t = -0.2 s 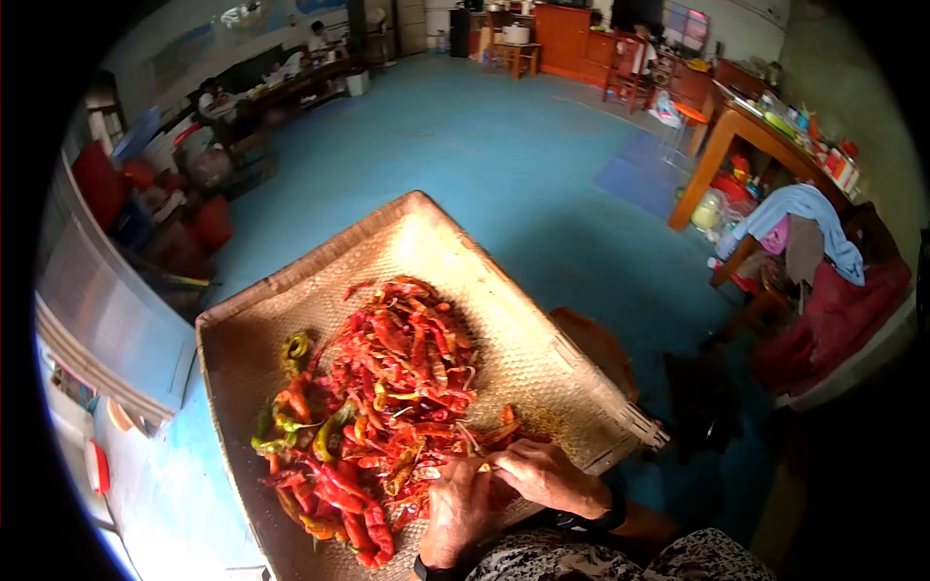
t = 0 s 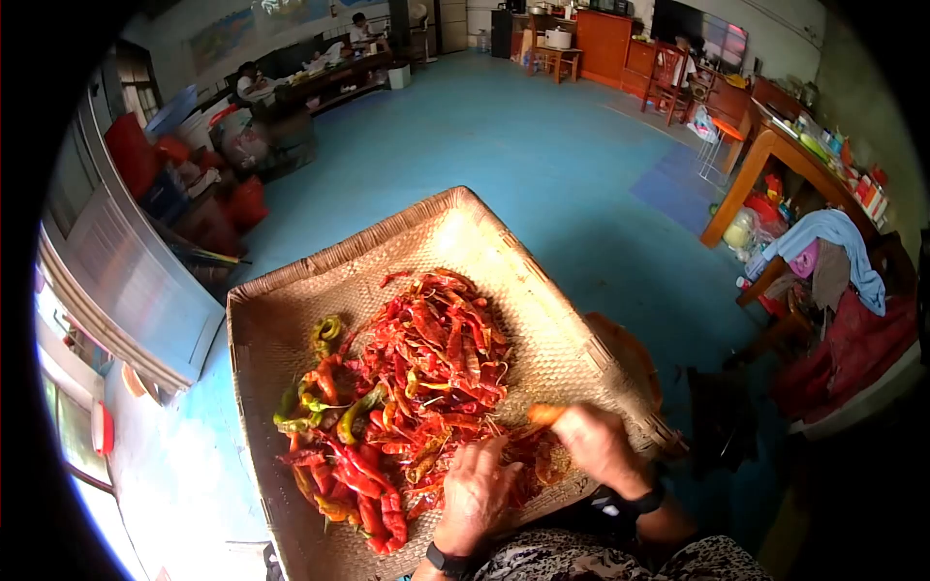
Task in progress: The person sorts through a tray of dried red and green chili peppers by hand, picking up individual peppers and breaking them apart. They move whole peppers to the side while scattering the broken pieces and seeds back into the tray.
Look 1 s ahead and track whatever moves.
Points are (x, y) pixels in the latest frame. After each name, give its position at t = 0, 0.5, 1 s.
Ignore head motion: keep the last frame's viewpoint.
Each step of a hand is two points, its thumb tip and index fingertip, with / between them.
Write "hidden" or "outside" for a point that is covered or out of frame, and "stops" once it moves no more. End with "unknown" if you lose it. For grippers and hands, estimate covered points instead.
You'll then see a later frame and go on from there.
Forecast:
left hand: (515, 459)/(502, 436) (516, 470)/(520, 453) (484, 464)/(485, 450)
right hand: (556, 421)/(561, 420) (526, 431)/(520, 415) (521, 445)/(516, 438)

